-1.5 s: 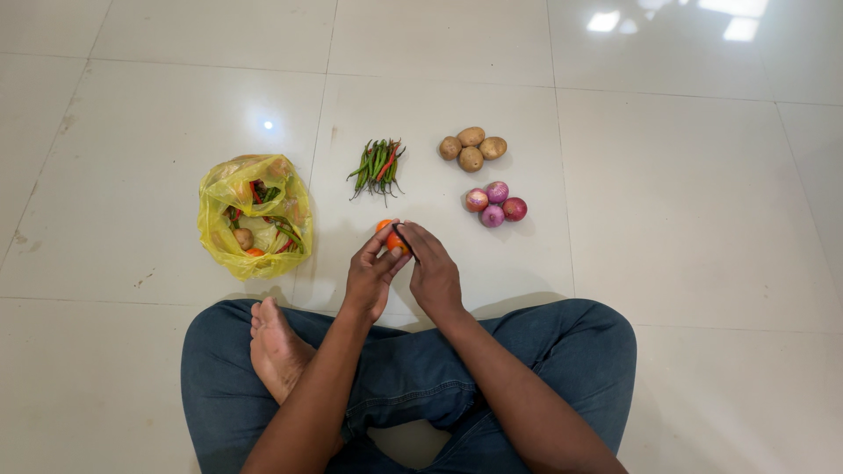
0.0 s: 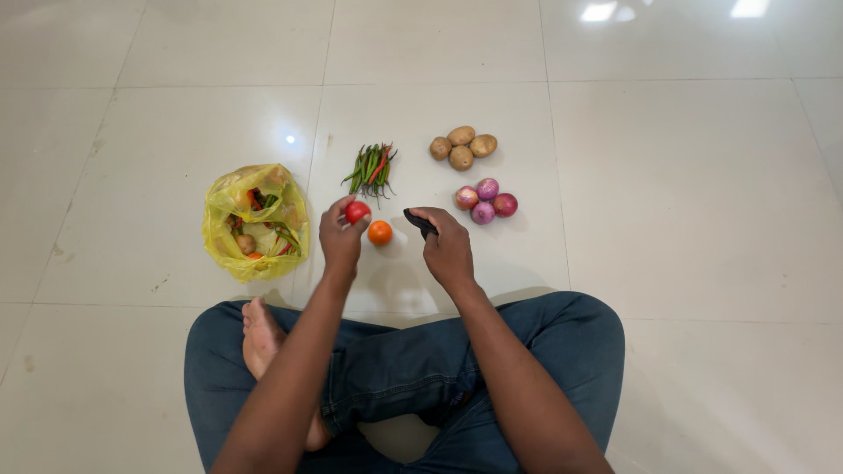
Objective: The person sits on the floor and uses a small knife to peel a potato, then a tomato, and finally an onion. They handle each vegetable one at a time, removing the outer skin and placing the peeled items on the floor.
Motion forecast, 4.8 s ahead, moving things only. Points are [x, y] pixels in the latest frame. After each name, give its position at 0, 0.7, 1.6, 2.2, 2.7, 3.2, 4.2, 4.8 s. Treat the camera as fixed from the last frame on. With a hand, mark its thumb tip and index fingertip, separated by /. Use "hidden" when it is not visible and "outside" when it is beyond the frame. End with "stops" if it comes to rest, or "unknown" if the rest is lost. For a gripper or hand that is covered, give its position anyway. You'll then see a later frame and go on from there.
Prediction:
red tomato: [357, 212] [393, 209] [390, 219] [378, 218] stops
black cloth: [419, 221] [409, 216] [418, 218] [423, 222] [407, 238] [392, 239] stops
left hand: [369, 219]/[353, 199] [394, 223]/[399, 197] [389, 229]/[390, 206] [362, 220]/[347, 201] [251, 233]/[250, 226] [246, 218]/[245, 213] [263, 201]/[256, 193] [262, 208]/[258, 216]
right hand: [434, 234]/[415, 211] [424, 225]/[406, 207] [432, 226]/[414, 210] [435, 227]/[418, 212] [420, 241]/[403, 231] [404, 241]/[386, 231] [404, 245]/[385, 236] [407, 247]/[389, 237]

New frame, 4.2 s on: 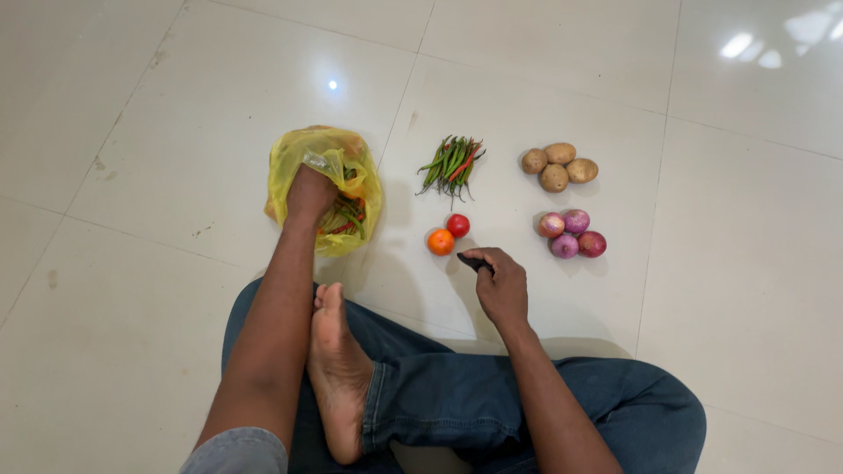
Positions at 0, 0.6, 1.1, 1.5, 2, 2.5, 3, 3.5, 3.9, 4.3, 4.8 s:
black cloth: [473, 262] [474, 265] [515, 278] [522, 273] [510, 249] [479, 246] [499, 258] [489, 251] [485, 257] [506, 249] [485, 252]
purple onion: hidden hidden [392, 237] [467, 267] [477, 248] [465, 253] [460, 278] [464, 290] [464, 286] [470, 264] [463, 251]
left hand: [335, 173]/[329, 162] [326, 177]/[319, 183] [386, 258]/[387, 222] [457, 263]/[463, 248] [473, 250]/[473, 229] [469, 259]/[464, 244] [471, 260]/[468, 266] [485, 268]/[482, 275] [483, 265]/[478, 276] [472, 262]/[479, 249] [471, 262]/[462, 238]
right hand: [486, 269]/[468, 253] [489, 272]/[471, 255] [529, 273]/[513, 251] [539, 264]/[529, 243] [512, 252]/[512, 232] [488, 276]/[480, 251] [512, 255]/[510, 239] [496, 255]/[497, 247] [494, 260]/[492, 258] [501, 255]/[506, 239] [494, 271]/[481, 249]

